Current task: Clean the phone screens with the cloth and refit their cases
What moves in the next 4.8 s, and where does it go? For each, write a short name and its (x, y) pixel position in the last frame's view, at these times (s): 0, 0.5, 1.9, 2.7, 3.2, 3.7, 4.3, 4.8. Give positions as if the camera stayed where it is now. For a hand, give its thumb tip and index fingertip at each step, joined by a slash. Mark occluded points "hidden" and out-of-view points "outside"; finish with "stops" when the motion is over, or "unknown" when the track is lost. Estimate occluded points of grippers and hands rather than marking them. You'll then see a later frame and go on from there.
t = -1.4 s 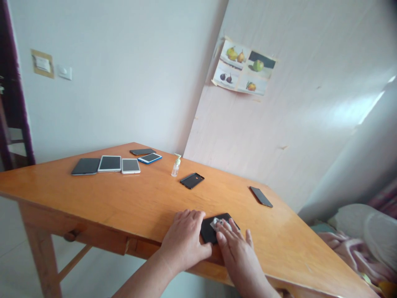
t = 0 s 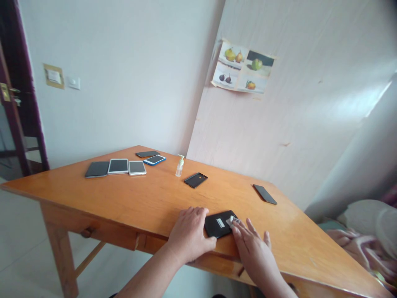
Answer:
black smartphone: (220, 224) (219, 224) (222, 220) (229, 201) (222, 194) (229, 190) (232, 188) (231, 186)
small grey cleaning cloth: (231, 221) (223, 228) (235, 218) (239, 203) (237, 207) stops
left hand: (210, 238)/(209, 218) (210, 236)/(210, 218) (213, 235)/(209, 221) (219, 199)/(212, 210) (213, 186)/(212, 195) (221, 188)/(220, 191) (230, 190)/(227, 191) (201, 179)/(193, 171)
right hand: (234, 232)/(229, 224) (229, 239)/(223, 230) (237, 227)/(231, 219) (243, 204)/(236, 212) (241, 209)/(234, 207) (243, 208)/(235, 206) (243, 209)/(234, 207) (239, 209)/(233, 211)

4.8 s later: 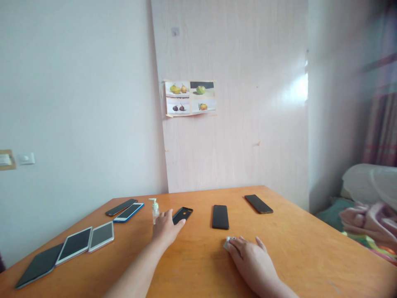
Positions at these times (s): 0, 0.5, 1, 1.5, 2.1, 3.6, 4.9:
black phone case with cartoon print: (181, 217) (178, 220) (190, 226) (202, 244) (198, 249) (194, 250) (206, 245)
small grey cleaning cloth: (228, 243) (205, 232) (215, 220) (212, 229) (201, 237) (193, 250) (219, 238)
left hand: (183, 220)/(173, 212) (176, 231)/(164, 217) (185, 238)/(179, 218) (198, 265)/(192, 236) (199, 267)/(192, 239) (201, 268)/(194, 242) (198, 267)/(195, 243)
right hand: (231, 245)/(227, 249) (210, 231)/(209, 234) (214, 218)/(216, 218) (212, 227)/(218, 229) (204, 235)/(206, 237) (201, 253)/(197, 258) (223, 240)/(226, 243)

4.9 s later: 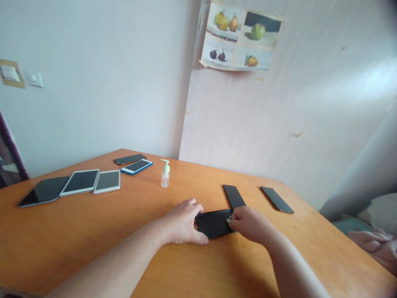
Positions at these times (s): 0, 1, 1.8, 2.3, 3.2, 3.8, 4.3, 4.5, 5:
black phone case with cartoon print: (215, 223) (208, 205) (210, 205) (211, 204) (209, 205) (209, 207) (210, 211) (212, 211) (215, 213)
small grey cleaning cloth: (230, 220) (220, 205) (223, 202) (199, 217) (218, 206) (223, 197) (217, 199) (228, 197) (229, 197)
left hand: (206, 244)/(204, 217) (197, 219)/(201, 198) (198, 207)/(202, 203) (198, 208)/(202, 205) (198, 208)/(204, 202) (201, 212)/(210, 201) (203, 215)/(208, 203) (203, 216)/(208, 203) (206, 217)/(212, 206)
right hand: (233, 223)/(237, 228) (226, 211)/(224, 210) (226, 204)/(225, 207) (206, 221)/(203, 223) (221, 210)/(221, 213) (219, 199)/(219, 199) (220, 201)/(219, 203) (227, 198)/(228, 202) (230, 195)/(232, 200)

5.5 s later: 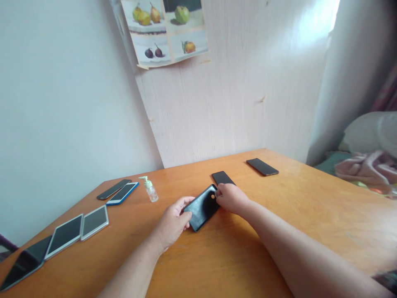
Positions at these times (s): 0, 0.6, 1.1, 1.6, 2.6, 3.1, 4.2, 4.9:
black smartphone: (223, 180) (223, 180) (223, 180) (223, 180) (223, 180) (223, 180) (222, 183) (199, 200)
black phone case with cartoon print: (202, 208) (203, 208) (199, 208) (205, 214) (203, 217) (187, 203) (193, 205) (195, 211)
small grey cleaning cloth: (217, 193) (219, 182) (207, 197) (206, 199) (191, 211) (205, 213) (215, 228) (215, 228)
left hand: (192, 215)/(197, 202) (191, 214)/(196, 203) (199, 219)/(192, 202) (207, 235)/(198, 201) (207, 236)/(197, 200) (194, 217)/(180, 203) (196, 215)/(194, 207) (200, 223)/(193, 210)
right hand: (220, 198)/(220, 198) (222, 183)/(221, 182) (213, 195)/(213, 198) (215, 195)/(215, 197) (213, 202)/(212, 204) (219, 186)/(225, 192) (226, 186)/(233, 177) (206, 202)/(210, 193)

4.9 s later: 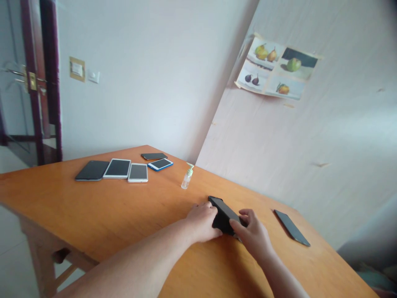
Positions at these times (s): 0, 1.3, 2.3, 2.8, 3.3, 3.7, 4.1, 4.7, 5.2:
black smartphone: (226, 214) (221, 211) (219, 213) (219, 214) (219, 214) (218, 213) (218, 209) (223, 202) (224, 203)
black phone case with cartoon print: (220, 220) (220, 213) (221, 215) (220, 216) (221, 216) (221, 214) (222, 210) (228, 204) (230, 204)
left hand: (222, 234)/(218, 219) (218, 230)/(213, 229) (218, 231)/(218, 213) (218, 221)/(217, 213) (217, 221)/(216, 212) (219, 222)/(218, 212) (221, 216)/(219, 201) (221, 209)/(218, 193) (227, 207)/(226, 200)
right hand: (234, 220)/(238, 214) (222, 220)/(224, 218) (234, 232)/(235, 234) (233, 228)/(234, 232) (234, 227)/(234, 231) (232, 222)/(233, 231) (228, 225)/(230, 234) (234, 211)/(230, 222) (237, 213)/(236, 222)

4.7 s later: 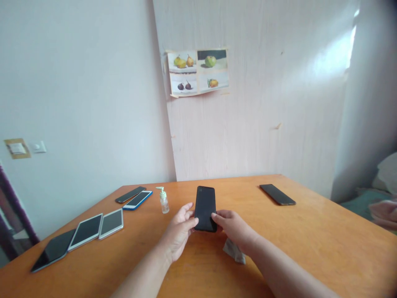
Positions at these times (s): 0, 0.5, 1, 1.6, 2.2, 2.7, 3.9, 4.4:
black smartphone: (205, 209) (203, 209) (203, 214) (202, 212) (210, 207) (211, 207) (206, 219) (201, 227)
black phone case with cartoon print: (205, 209) (203, 210) (203, 214) (202, 212) (209, 209) (211, 207) (206, 219) (201, 227)
left hand: (198, 219)/(194, 204) (198, 216)/(199, 208) (198, 216)/(197, 213) (199, 216)/(197, 211) (200, 214)/(199, 214) (183, 204)/(192, 209) (177, 203)/(184, 212) (178, 202)/(184, 208)
right hand: (212, 214)/(213, 226) (211, 215)/(215, 224) (211, 218)/(215, 227) (207, 222)/(209, 208) (218, 209)/(214, 208) (230, 201)/(209, 212) (223, 207)/(205, 223) (218, 211)/(201, 233)

